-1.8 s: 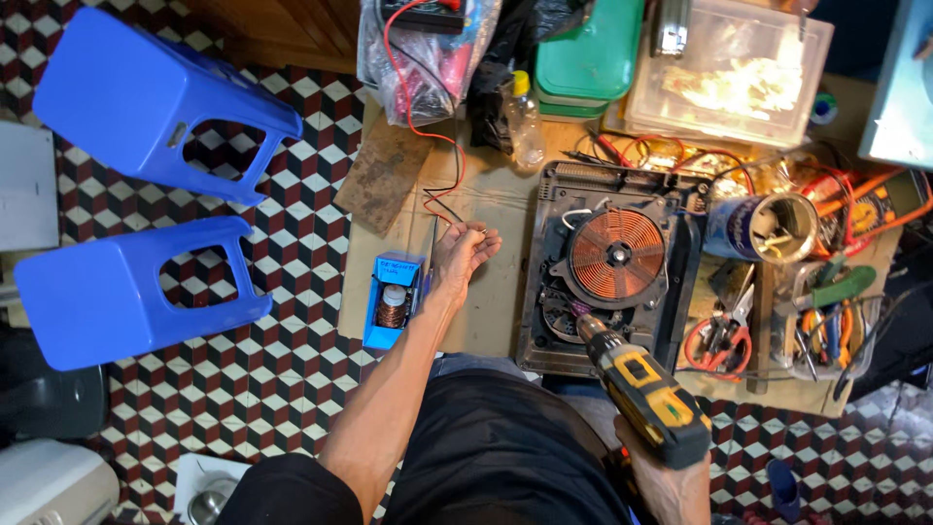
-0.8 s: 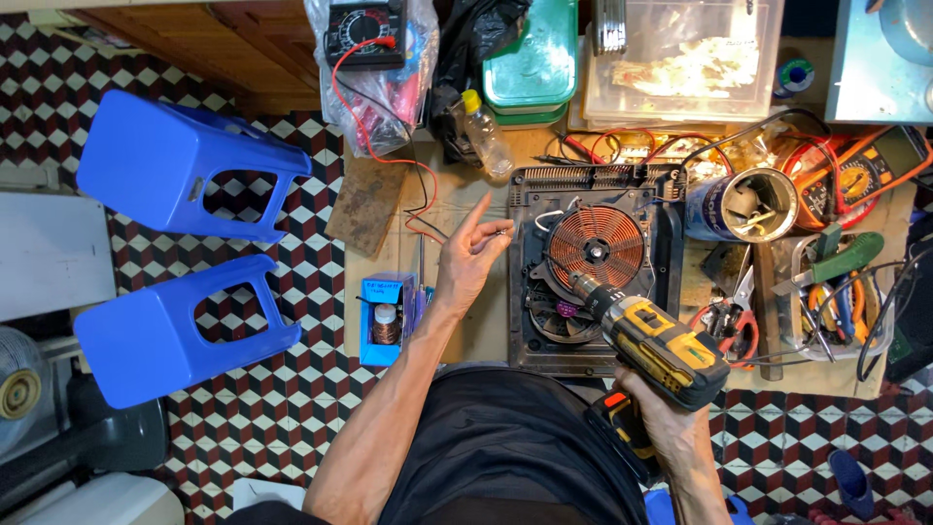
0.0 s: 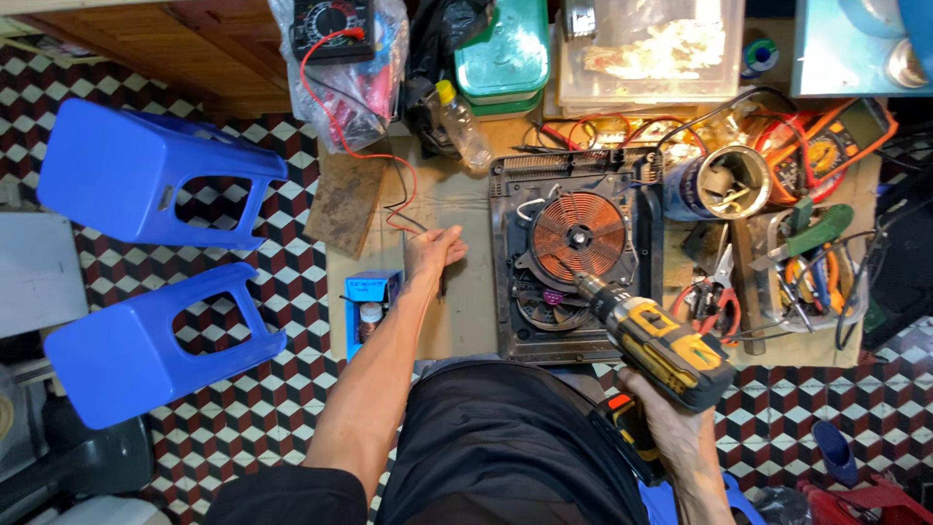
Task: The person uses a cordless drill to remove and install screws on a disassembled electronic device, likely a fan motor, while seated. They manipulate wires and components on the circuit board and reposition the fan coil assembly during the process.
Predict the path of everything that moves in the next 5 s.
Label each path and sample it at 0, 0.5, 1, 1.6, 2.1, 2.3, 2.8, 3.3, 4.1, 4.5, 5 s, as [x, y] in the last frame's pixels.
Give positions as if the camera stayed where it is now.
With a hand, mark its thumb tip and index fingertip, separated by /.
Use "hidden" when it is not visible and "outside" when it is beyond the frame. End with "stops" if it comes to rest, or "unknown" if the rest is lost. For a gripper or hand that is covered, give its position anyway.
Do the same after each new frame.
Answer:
yellow and black cordless drill: [665, 347] [658, 349] [654, 353] [647, 349] [622, 364] [599, 388] [586, 374] [563, 359] [546, 348] stops
small screw: hidden hidden [513, 244] [517, 251] [515, 269] [507, 284] [500, 285] [485, 287] stops
left hand: [460, 227]/[458, 230] [457, 236]/[460, 240] [494, 233]/[502, 239] [506, 238]/[517, 249] [509, 257]/[510, 270] [504, 276]/[508, 289] [490, 276]/[500, 285] [477, 289]/[489, 290] [472, 286]/[480, 288] [479, 281]/[484, 284] [480, 278]/[485, 281]
right hand: [626, 372]/[637, 345] [618, 373]/[628, 347] [612, 380]/[620, 358] [608, 379]/[612, 360] [598, 396]/[605, 365] [584, 420]/[601, 355] [575, 399]/[585, 335] [563, 387]/[562, 325] [551, 379]/[548, 315] stops

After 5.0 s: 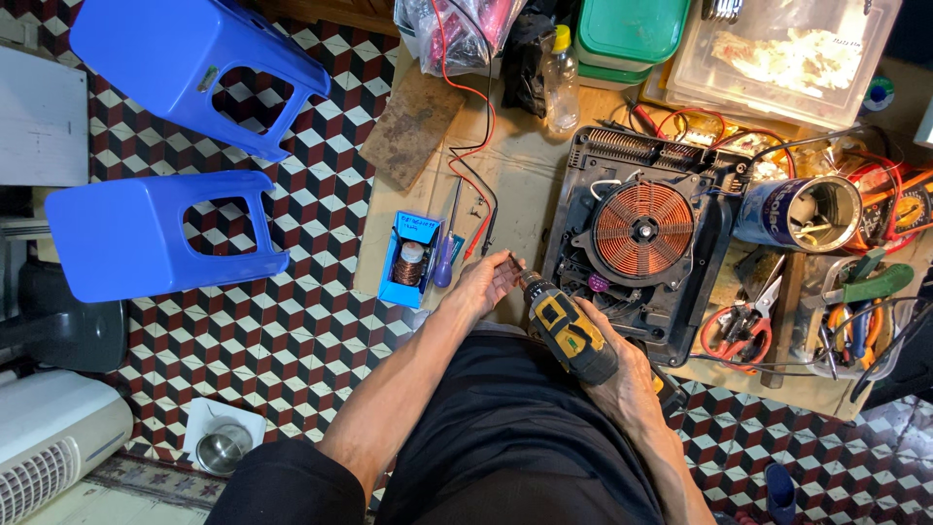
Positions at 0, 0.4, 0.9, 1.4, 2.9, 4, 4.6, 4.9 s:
yellow and black cordless drill: [570, 330] [579, 334] [599, 350] [605, 353] [716, 438] [865, 507] [901, 488] [912, 482]
green-handled knife: [867, 286] [867, 286] [867, 286] [867, 286] [867, 286] [818, 273] [783, 277] [785, 300]
left hand: [506, 249]/[510, 254] [503, 241]/[508, 246] [478, 227]/[465, 219] [475, 218]/[461, 212] [510, 186]/[508, 173] [702, 259]/[699, 257] [681, 229]/[667, 229] [706, 257]/[681, 242]
right hand: [568, 359]/[582, 301] [570, 364]/[591, 304] [612, 357]/[614, 320] [618, 366]/[616, 327] [670, 435]/[696, 427] [813, 499]/[822, 493] [845, 481]/[857, 474] [858, 477]/[872, 466]

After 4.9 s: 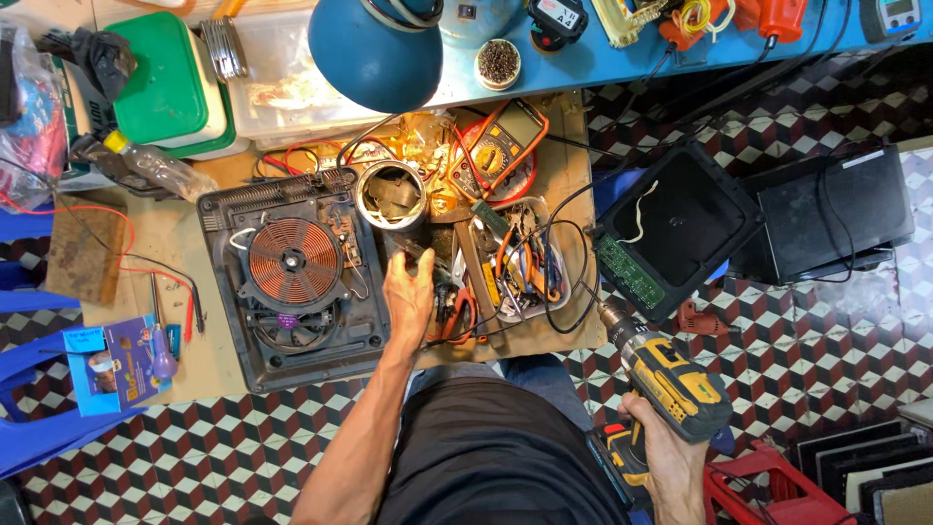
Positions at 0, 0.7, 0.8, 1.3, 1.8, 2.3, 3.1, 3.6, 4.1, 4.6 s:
yellow and black cordless drill: [672, 382] [678, 379] [676, 379] [678, 367] [681, 366] [700, 368] [494, 319] [491, 320] [478, 309] [472, 302]
green-handled knife: [440, 271] [453, 245] stops
small green circuit board: [491, 219] [491, 216] [498, 212] [518, 258] [529, 254] [529, 254] [529, 254] [529, 254] hidden hidden
left hand: [428, 250]/[414, 244] [503, 235]/[484, 230] [508, 224]/[487, 213] [495, 274]/[504, 254] [484, 249]/[484, 228] [493, 276]/[487, 255] [435, 293]/[450, 290] [478, 289]/[468, 295] [451, 270]/[447, 284] [446, 286]/[413, 277]
right hand: [629, 396]/[641, 381] [638, 394]/[643, 376] [639, 395]/[642, 377] [638, 386]/[641, 371] [639, 381]/[646, 363] [656, 391]/[660, 373] [478, 362]/[472, 333] [561, 338]/[552, 329] [530, 263]/[535, 252] [535, 249]/[541, 246]

